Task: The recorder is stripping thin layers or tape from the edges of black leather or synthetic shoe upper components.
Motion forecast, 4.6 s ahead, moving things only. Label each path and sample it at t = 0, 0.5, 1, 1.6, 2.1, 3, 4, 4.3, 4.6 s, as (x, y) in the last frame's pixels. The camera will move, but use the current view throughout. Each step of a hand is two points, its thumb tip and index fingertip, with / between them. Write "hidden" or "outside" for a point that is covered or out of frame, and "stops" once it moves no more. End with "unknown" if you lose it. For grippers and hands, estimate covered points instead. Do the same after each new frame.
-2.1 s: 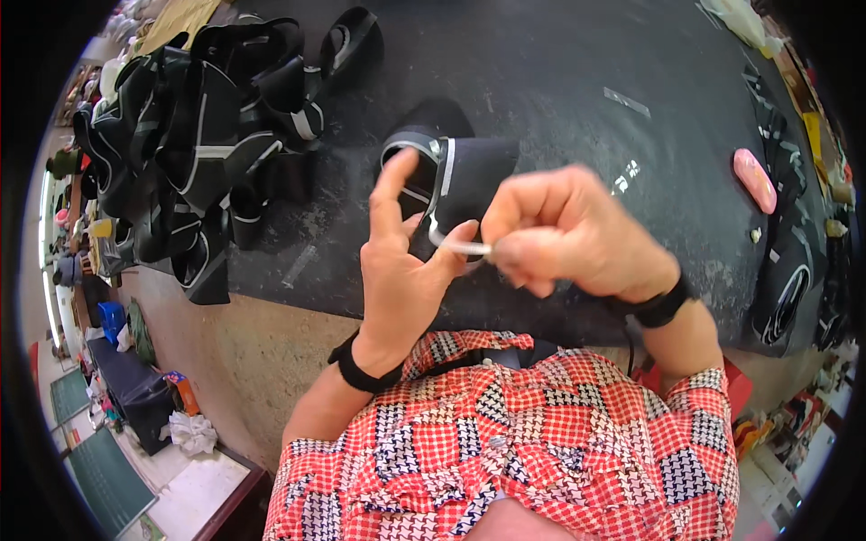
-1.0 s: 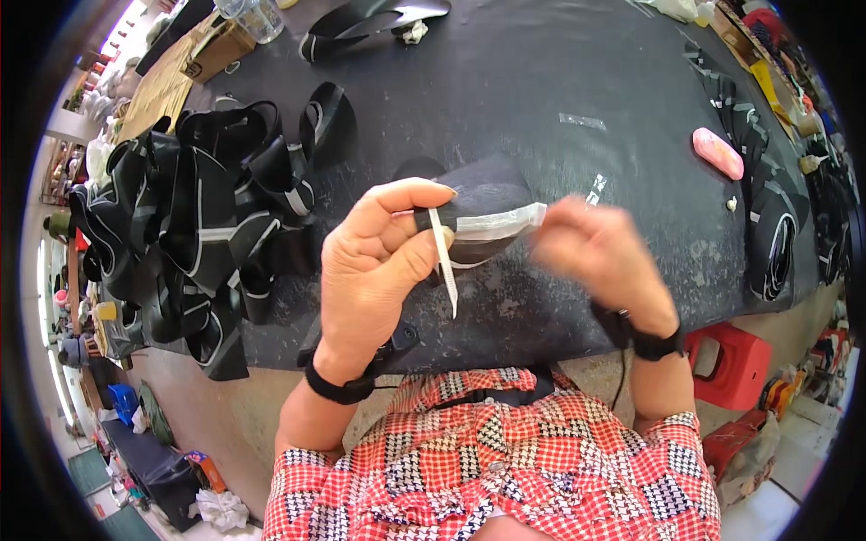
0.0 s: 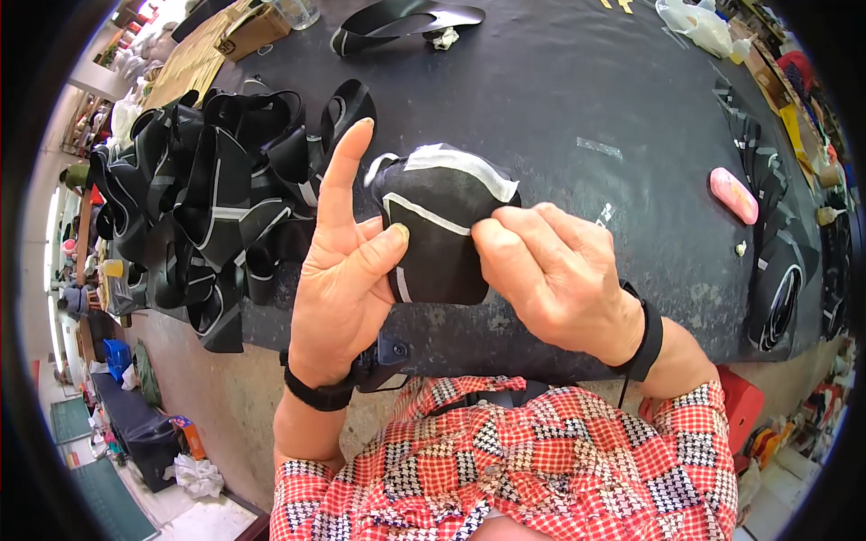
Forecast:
black shoe upper with white edging: (441, 227) (450, 263) (436, 292) (441, 284) (435, 281) (441, 281) (457, 301) (459, 305) (447, 298)
white tape backing strip: (379, 165) (442, 238) (428, 286) (441, 317) (445, 323) (450, 336) (457, 370) (468, 390) (443, 351)
left hand: (396, 235)/(365, 135) (414, 263)/(409, 187) (410, 307)/(414, 231) (427, 322)/(447, 258) (453, 324)/(449, 257) (452, 338)/(458, 289) (456, 328)/(465, 324) (470, 350)/(473, 342) (443, 316)/(449, 307)
right hand: (495, 240)/(488, 226) (515, 215)/(509, 235) (446, 382)/(477, 269) (493, 308)/(494, 298) (473, 336)/(472, 322) (481, 347)/(478, 337) (480, 333)/(483, 323) (482, 336)/(483, 316) (466, 377)/(456, 367)

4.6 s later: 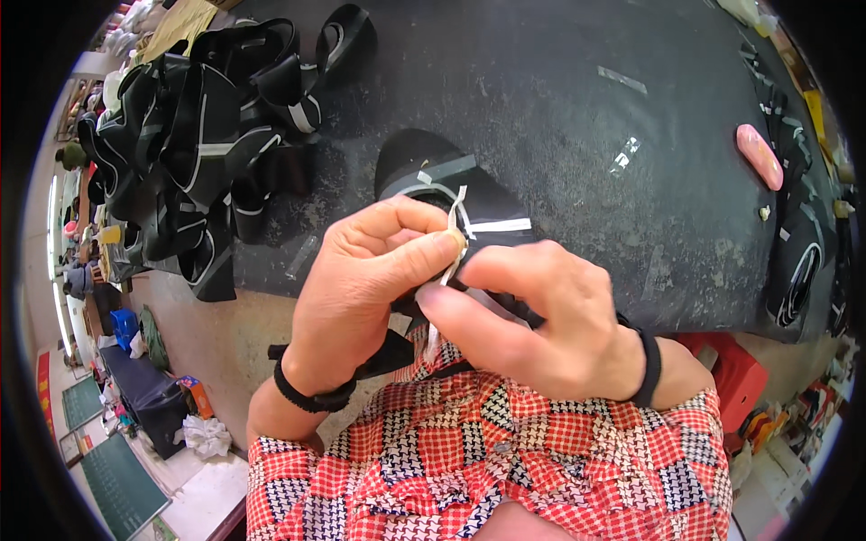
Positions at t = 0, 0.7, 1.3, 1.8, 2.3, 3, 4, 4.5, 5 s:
black shoe upper with white edging: (453, 210) (408, 193) (424, 208) (442, 175) (470, 220) (470, 230) (439, 200) (484, 198) (489, 193)
white tape backing strip: (447, 277) (390, 228) (422, 247) (457, 206) (487, 267) (473, 313) (496, 225) (502, 208) (507, 189)
left hand: (448, 233)/(455, 224) (364, 216)/(369, 198) (395, 259)/(403, 252) (438, 221)/(443, 211) (476, 290)/(462, 292) (476, 307)/(465, 306) (481, 272)/(487, 229) (476, 205)/(507, 163) (484, 169)/(510, 148)
right hand: (475, 312)/(462, 295) (409, 278)/(394, 267) (447, 222)/(450, 215) (490, 184)/(496, 160) (516, 219)/(510, 220) (569, 180)/(574, 162) (499, 268)/(504, 245) (500, 276)/(497, 253) (502, 246)/(503, 219)

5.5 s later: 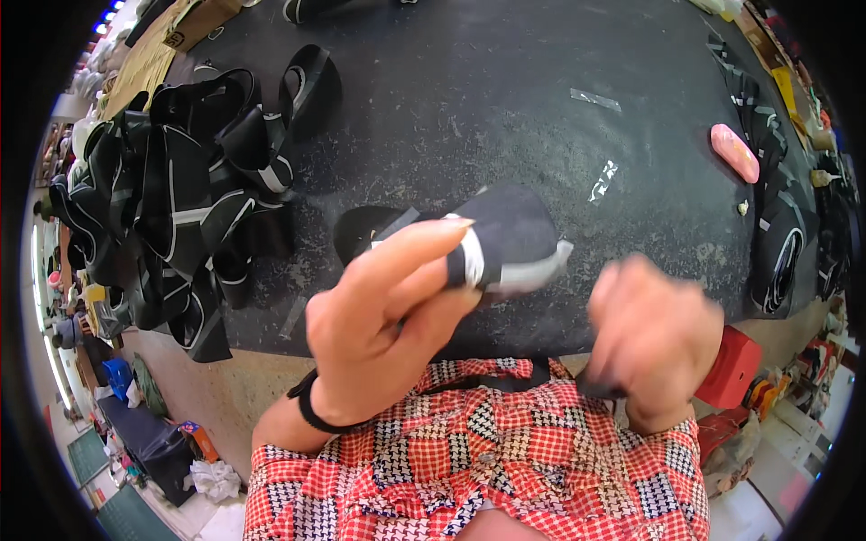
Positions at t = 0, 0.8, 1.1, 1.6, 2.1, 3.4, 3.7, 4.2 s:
black shoe upper with white edging: (480, 241) (415, 320) (423, 324) (414, 312) (399, 306) (781, 270) (775, 250) (777, 268)
left hand: (459, 293)/(449, 237) (455, 391)/(377, 327) (459, 380)/(378, 310) (448, 369)/(375, 287) (434, 366)/(375, 276) (751, 296)/(766, 303) (752, 266)/(770, 275) (760, 317)/(769, 309)
right hand: (589, 365)/(595, 356) (533, 310)/(522, 265) (479, 349)/(478, 335) (474, 330)/(482, 322) (462, 291)/(466, 286) (765, 326)/(770, 305) (760, 298)/(759, 292) (767, 316)/(768, 304)

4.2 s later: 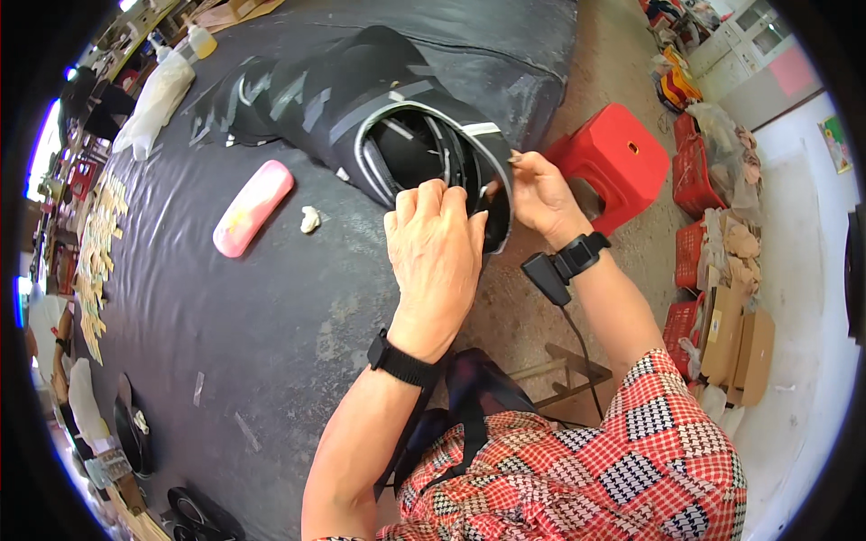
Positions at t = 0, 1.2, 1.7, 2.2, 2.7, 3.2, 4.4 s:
black shoe upper with white edging: (419, 142) (411, 154) (410, 156) (406, 159) (404, 158) (405, 155) (397, 134)
left hand: (475, 219)/(464, 200) (435, 219)/(430, 201) (439, 221)/(433, 204) (441, 220)/(434, 200) (439, 211)/(435, 200) (438, 210)/(436, 197) (336, 484)/(338, 476)
right hand: (512, 159)/(495, 151) (496, 148)/(497, 122) (466, 197)/(470, 184) (470, 201)/(473, 192) (457, 189)/(460, 179) (461, 195)/(465, 182) (461, 212)/(494, 199)

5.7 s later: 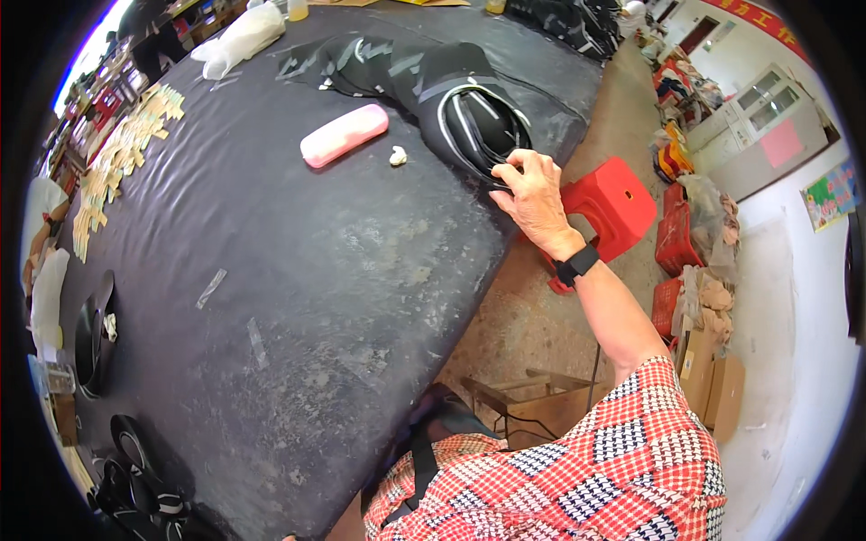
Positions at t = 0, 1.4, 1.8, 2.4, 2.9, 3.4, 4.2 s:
left hand: (293, 540)/(293, 536) (493, 205)/(490, 187) (494, 192)/(491, 185) (496, 188)/(493, 188) (377, 182)/(379, 187) unknown
right hand: (498, 194)/(500, 174) (514, 196)/(514, 189) (511, 192)/(511, 183) (515, 191)/(514, 185) (531, 189)/(526, 165) (207, 496)/(200, 489) outside

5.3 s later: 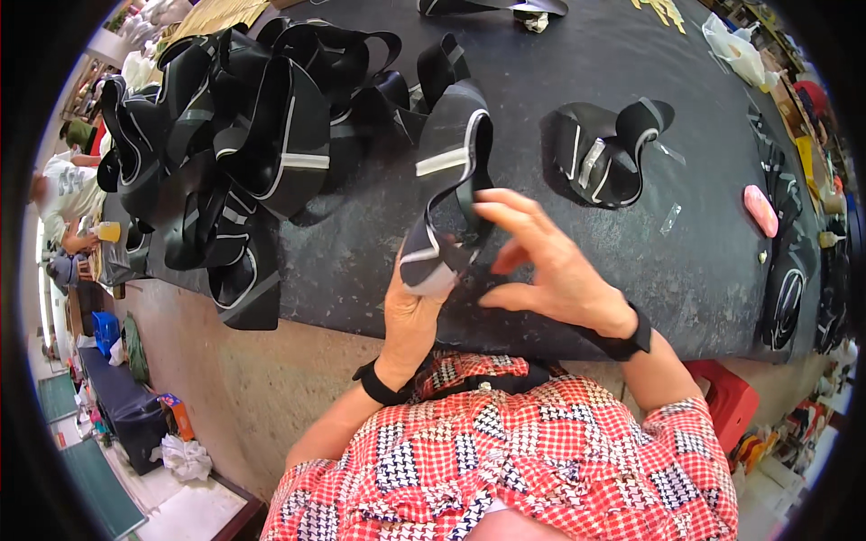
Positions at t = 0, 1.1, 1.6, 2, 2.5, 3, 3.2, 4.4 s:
black shoe upper with white edging: (449, 189) (425, 244) (146, 231) (170, 352) (436, 285) (443, 293) (436, 307) (424, 321)
left hand: (453, 277)/(440, 233) (406, 231)/(399, 219) (61, 255)/(64, 194) (129, 356)/(98, 308) (403, 252)/(415, 203) (449, 307)/(434, 226) (431, 322)/(425, 256) (423, 329)/(433, 293)
right hand: (492, 292)/(488, 215) (494, 165)/(503, 134) (454, 276)/(455, 240) (418, 381)/(402, 363) (505, 299)/(509, 279) (499, 305)/(494, 287) (498, 327)/(497, 324) (421, 283)/(423, 277)

